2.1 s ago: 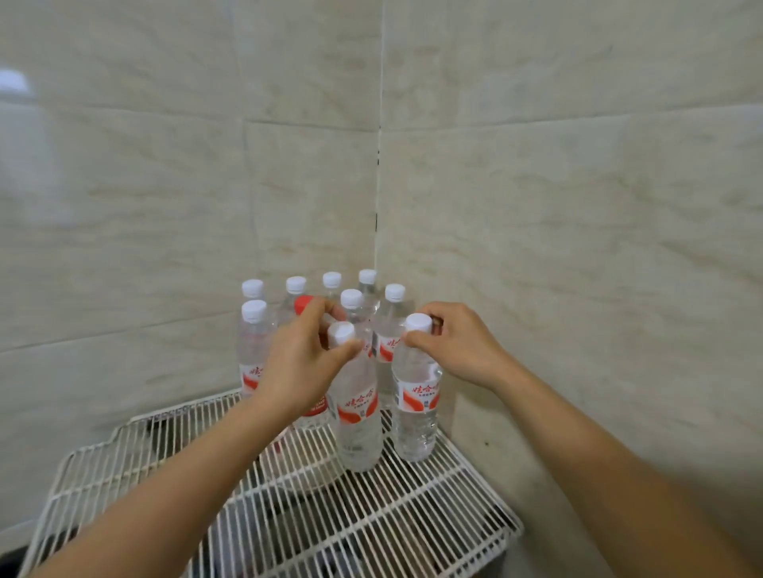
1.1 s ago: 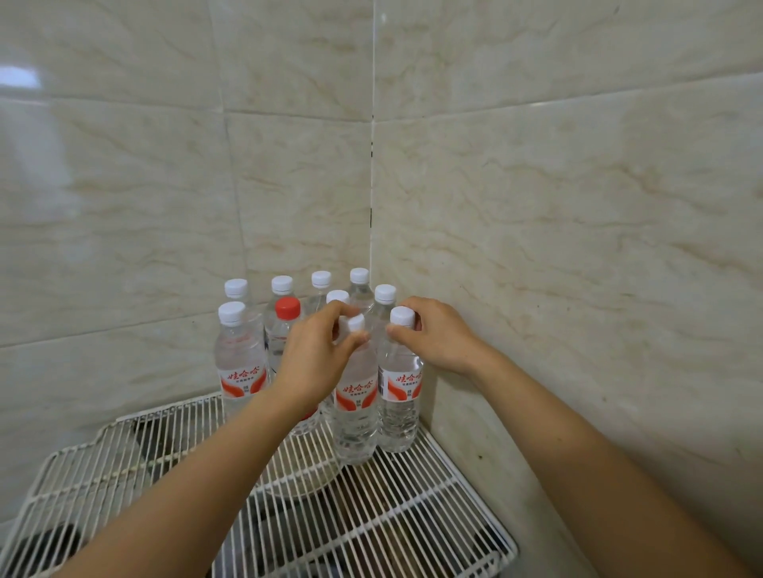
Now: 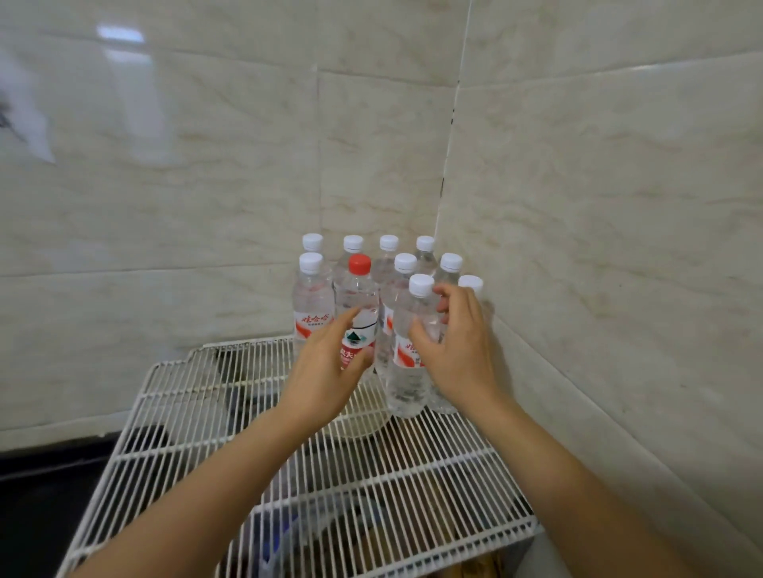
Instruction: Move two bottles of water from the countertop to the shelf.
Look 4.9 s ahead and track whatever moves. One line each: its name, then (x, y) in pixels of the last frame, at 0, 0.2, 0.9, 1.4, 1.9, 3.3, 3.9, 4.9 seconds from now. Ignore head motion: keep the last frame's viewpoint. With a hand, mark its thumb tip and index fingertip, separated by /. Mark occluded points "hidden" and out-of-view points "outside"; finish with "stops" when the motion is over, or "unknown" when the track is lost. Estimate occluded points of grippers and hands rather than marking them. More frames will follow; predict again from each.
left hand: (376, 345)/(363, 299) (260, 380)/(260, 348) unknown
right hand: (412, 315)/(430, 286) (294, 359)/(306, 332) unknown

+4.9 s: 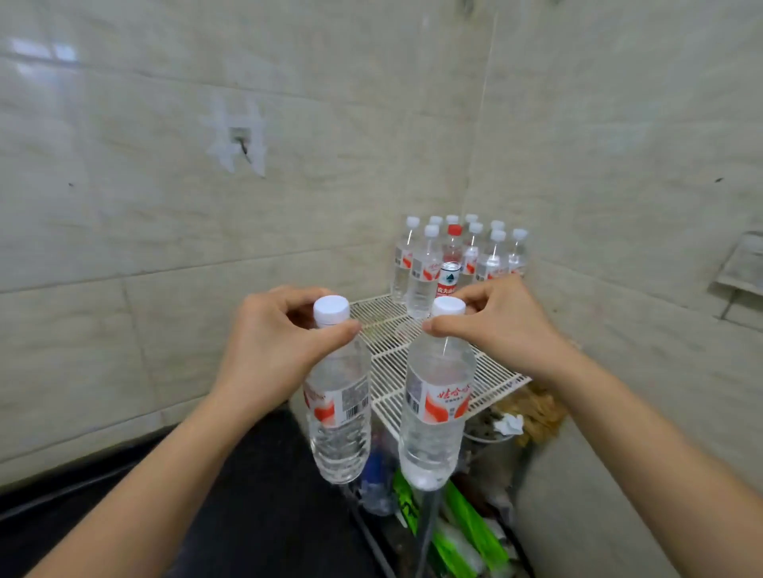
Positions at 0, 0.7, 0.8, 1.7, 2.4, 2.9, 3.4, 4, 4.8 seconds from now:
clear water bottle with white cap: (337, 393) (452, 293) (458, 289) (462, 276) (467, 277) (465, 277) (466, 275) (467, 273) hidden
clear water bottle with white cap: (436, 396) (501, 289) (499, 280) (489, 270) (495, 268) (496, 267) (489, 269) (492, 267) hidden
left hand: (360, 326)/(347, 307) (465, 253)/(461, 252) (469, 251)/(466, 249) (467, 242)/(461, 239) (462, 245)/(454, 250) (459, 244)/(453, 247) (461, 243)/(450, 227) (415, 282)/(403, 264) outside
right hand: (420, 325)/(435, 328) (490, 255)/(513, 254) (487, 252)/(515, 247) (470, 245)/(490, 243) (474, 246)/(492, 243) (469, 242)/(489, 241) (463, 244)/(475, 243) (452, 245)/(443, 233) outside

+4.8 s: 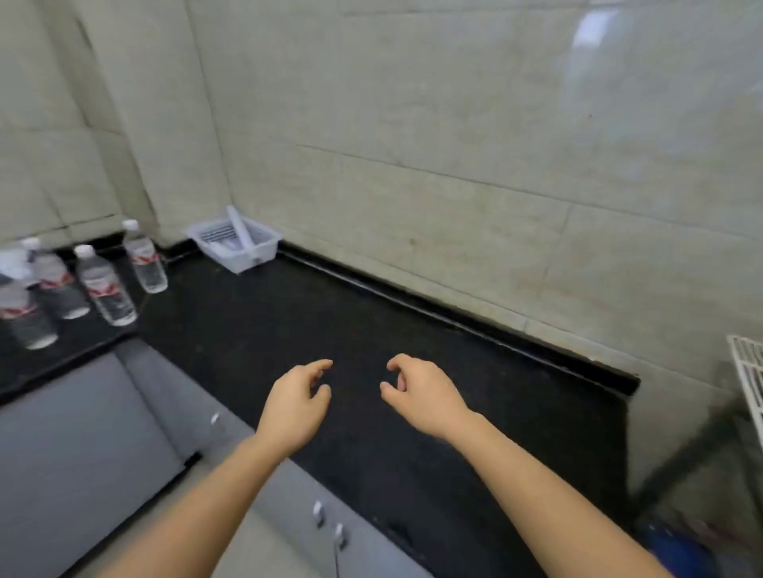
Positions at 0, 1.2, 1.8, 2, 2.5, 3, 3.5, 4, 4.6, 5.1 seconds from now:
clear water bottle with white cap: (23, 312) (23, 312) (23, 312) (22, 311) (24, 312) (19, 309) (118, 327) (281, 384) (646, 526) outside
clear water bottle with white cap: (106, 287) (106, 287) (106, 287) (105, 289) (105, 292) (116, 296) (186, 323) (342, 396) outside outside
left hand: (324, 386)/(330, 359) (39, 308)/(28, 298) (0, 280)/outside outside (3, 270)/(0, 260) (4, 271)/outside (101, 285)/(93, 292) (273, 340)/(262, 342) outside/(678, 456) outside
right hand: (381, 379)/(385, 361) (123, 289)/(132, 275) (72, 252)/(82, 243) (70, 252)/(81, 250) (69, 256)/(83, 257) (89, 271)/(101, 268) (153, 281)/(160, 281) (315, 348)/(323, 349) outside unknown

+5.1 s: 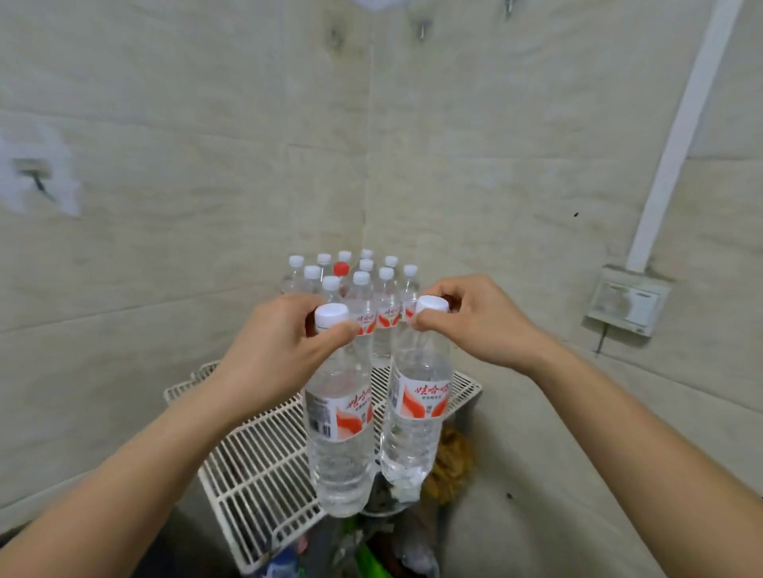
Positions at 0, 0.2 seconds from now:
clear water bottle with white cap: (340, 411) (380, 360)
clear water bottle with white cap: (417, 396) (436, 353)
left hand: (358, 319)/(324, 342) (397, 300)/(368, 313)
right hand: (408, 321)/(418, 327) (432, 297)/(442, 298)

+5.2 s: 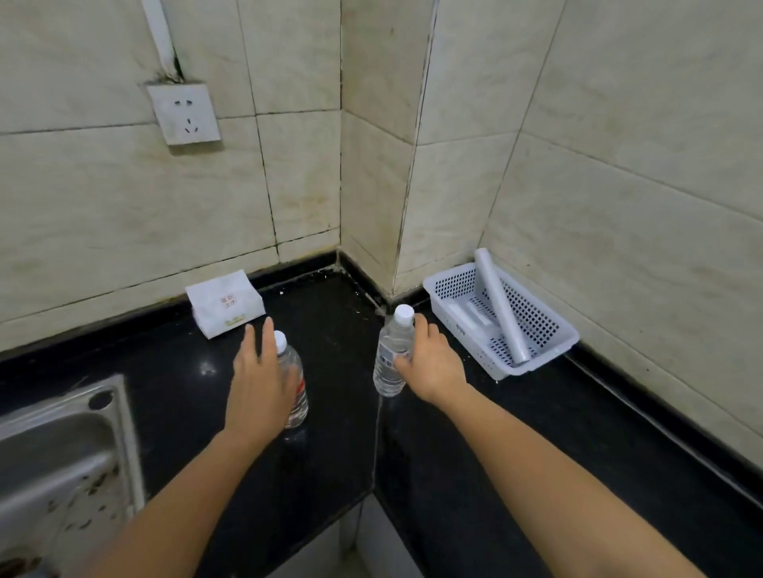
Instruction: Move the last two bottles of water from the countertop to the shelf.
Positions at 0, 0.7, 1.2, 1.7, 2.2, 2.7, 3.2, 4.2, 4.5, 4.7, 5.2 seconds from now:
clear water bottle with white cap: (290, 381) (296, 395) (410, 502) outside hidden hidden hidden hidden hidden hidden hidden
clear water bottle with white cap: (393, 353) (399, 374) (523, 562) outside hidden hidden hidden hidden hidden hidden hidden
left hand: (293, 365)/(266, 322) (300, 379)/(296, 366) (433, 500)/(433, 484) outside unknown
right hand: (398, 355)/(416, 314) (400, 368)/(412, 357) (539, 545)/(555, 543) unknown

